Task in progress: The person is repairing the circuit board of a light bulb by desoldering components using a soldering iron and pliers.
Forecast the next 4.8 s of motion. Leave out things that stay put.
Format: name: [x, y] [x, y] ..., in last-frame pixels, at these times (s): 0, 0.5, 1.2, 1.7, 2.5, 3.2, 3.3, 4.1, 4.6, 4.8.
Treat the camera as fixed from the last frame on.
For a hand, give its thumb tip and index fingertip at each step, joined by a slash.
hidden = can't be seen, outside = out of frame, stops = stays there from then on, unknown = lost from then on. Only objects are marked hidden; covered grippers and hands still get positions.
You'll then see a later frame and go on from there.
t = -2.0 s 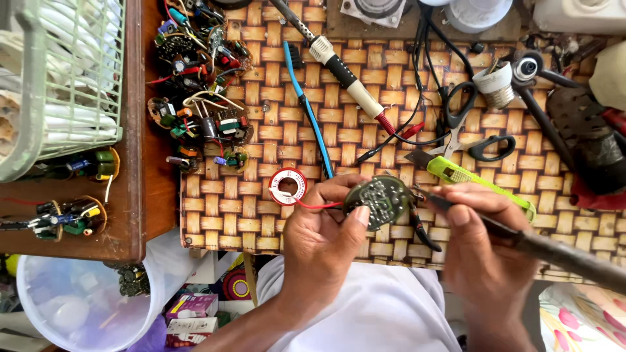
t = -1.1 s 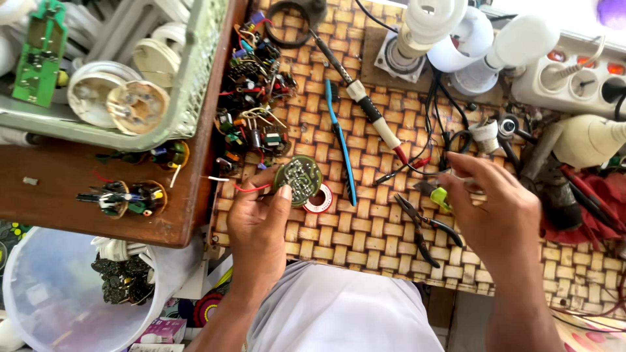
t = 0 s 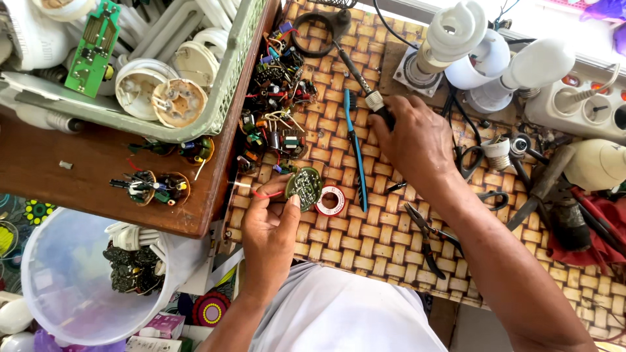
round green circuit board with red wire: [303, 189] [301, 193] [290, 184] [295, 167] [305, 150] [315, 153] stops
soldering iron: [375, 101] [392, 109] [375, 103] stops
left hand: [295, 200]/[294, 180] [291, 205]/[291, 188] [279, 197]/[275, 184] [284, 179]/[281, 165] [296, 163]/[293, 146] [302, 172]/[301, 151] [305, 172]/[301, 157] [316, 173]/[305, 160] [312, 170]/[305, 160] [313, 168]/[307, 157]
right hand: [374, 118]/[389, 103] [388, 123]/[400, 116] [315, 168]/[317, 161] [338, 182]/[337, 170] [323, 187]/[324, 176] [321, 208]/[317, 204] [319, 209]/[316, 204] [319, 201]/[316, 204] [321, 201]/[316, 194] [335, 185]/[334, 181]

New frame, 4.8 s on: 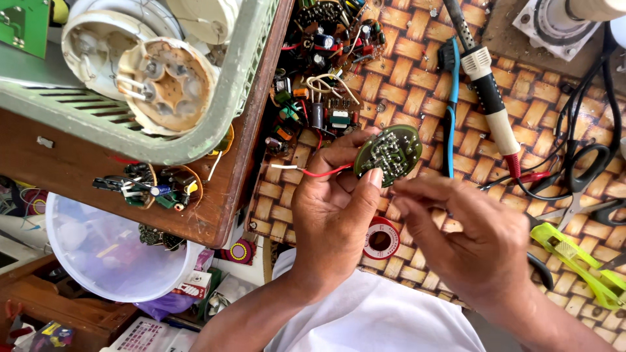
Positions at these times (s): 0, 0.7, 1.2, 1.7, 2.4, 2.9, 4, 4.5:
soldering iron: [476, 64] [476, 64] [476, 64] [476, 64] [476, 64] [476, 64] [544, 196] [526, 205]
left hand: [377, 175]/[368, 155] [370, 177]/[363, 159] [369, 173]/[363, 161] [371, 176]/[362, 159] [373, 174]/[367, 161] [378, 174]/[366, 167] [379, 162]/[376, 152] [375, 168]/[370, 156]
right hand: [403, 198]/[401, 189] [380, 209]/[383, 205] [369, 215]/[376, 209] [369, 216]/[374, 210] [409, 181]/[408, 175] [393, 156]/[403, 159] [528, 227]/[565, 183] [510, 236]/[545, 192]

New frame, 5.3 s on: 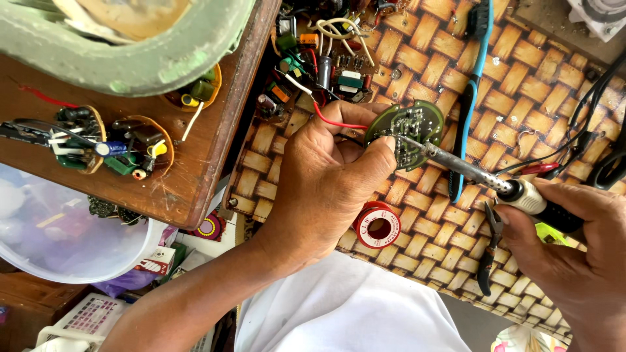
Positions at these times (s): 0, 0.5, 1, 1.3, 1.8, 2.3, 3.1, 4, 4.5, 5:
left hand: [389, 143]/[384, 128] [391, 142]/[388, 127] [388, 142]/[386, 125] [389, 144]/[385, 123] [389, 145]/[388, 123] [388, 146]/[386, 124] [394, 147]/[391, 121] stops
right hand: [502, 221]/[542, 182] [498, 216]/[536, 183] [491, 212]/[527, 187] [490, 213]/[527, 188] [489, 214]/[528, 186] [486, 210]/[524, 184] [491, 213]/[526, 187] [490, 217]/[533, 186] [489, 215]/[535, 185] [491, 215]/[526, 185]

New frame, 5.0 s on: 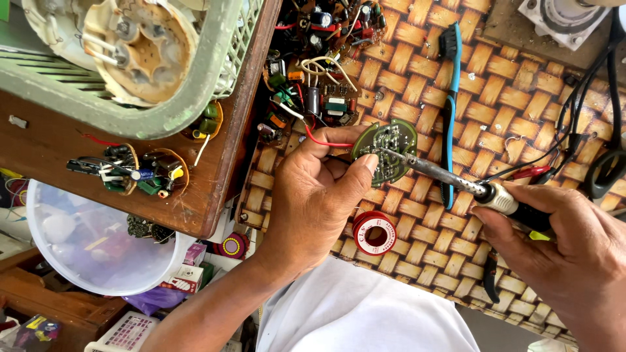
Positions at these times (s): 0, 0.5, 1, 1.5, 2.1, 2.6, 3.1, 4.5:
round green circuit board with red wire: [383, 152] [384, 152] [405, 154] [422, 142] [414, 139] [417, 143] [423, 145] [417, 152]
soldering iron: [498, 198] [498, 199] [501, 192] [439, 188] [444, 186] [446, 184] [442, 183] [535, 208]
left hand: [374, 160]/[371, 136] [372, 159]/[369, 136] [390, 164]/[383, 147] [410, 157]/[404, 140] [410, 164]/[399, 142] [411, 165]/[404, 149] [414, 164]/[405, 147] [400, 163]/[398, 144]
right hand: [481, 218]/[512, 188] [481, 220]/[521, 189] [466, 213]/[496, 180] [406, 199]/[433, 188] [410, 192]/[436, 183] [409, 190]/[436, 187] [410, 189]/[436, 187] [531, 227]/[537, 204]

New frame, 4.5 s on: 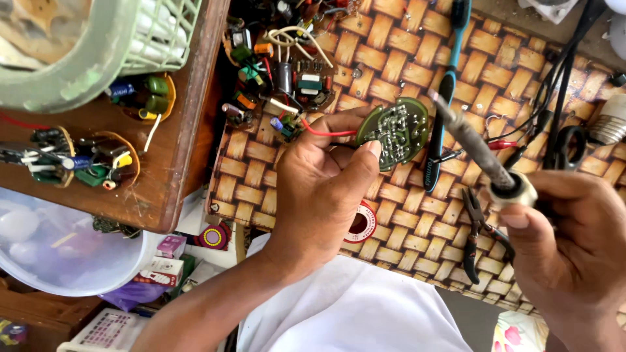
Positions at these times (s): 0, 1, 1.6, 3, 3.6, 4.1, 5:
round green circuit board with red wire: [393, 134] [380, 148] [380, 148] [380, 148] [381, 148] [383, 149] [386, 154]
soldering iron: [513, 192] [498, 194] [494, 193] [489, 192] stops
left hand: [376, 147]/[374, 126] [362, 155]/[370, 143] [362, 153]/[371, 141] [362, 153]/[368, 140] [363, 156]/[366, 142] [367, 158]/[368, 138] [369, 166]/[366, 139]
right hand: [509, 211]/[514, 187] [474, 207]/[522, 190] [471, 207]/[519, 186] [465, 205]/[508, 186] [460, 206]/[500, 187] [466, 207]/[501, 188] [465, 207]/[504, 185]

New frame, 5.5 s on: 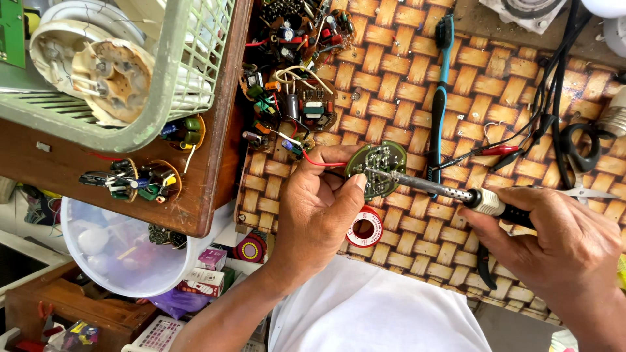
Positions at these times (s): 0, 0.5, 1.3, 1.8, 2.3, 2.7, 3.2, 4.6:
round green circuit board with red wire: [376, 169] [376, 170] [397, 153] [387, 151] [380, 147] [389, 152] [390, 151] [392, 156]
soldering iron: [485, 202] [489, 204] [406, 197] [426, 188] [423, 188] [429, 186] stops
left hand: [362, 180]/[360, 155] [361, 178]/[361, 158] [383, 175]/[373, 155] [374, 175]/[370, 143] [368, 174]/[363, 150] [385, 179]/[369, 156] [385, 176]/[369, 144] [385, 175]/[373, 162]
right hand: [467, 213]/[505, 194] [468, 214]/[509, 197] [384, 212]/[402, 208] [393, 202]/[403, 191] stops

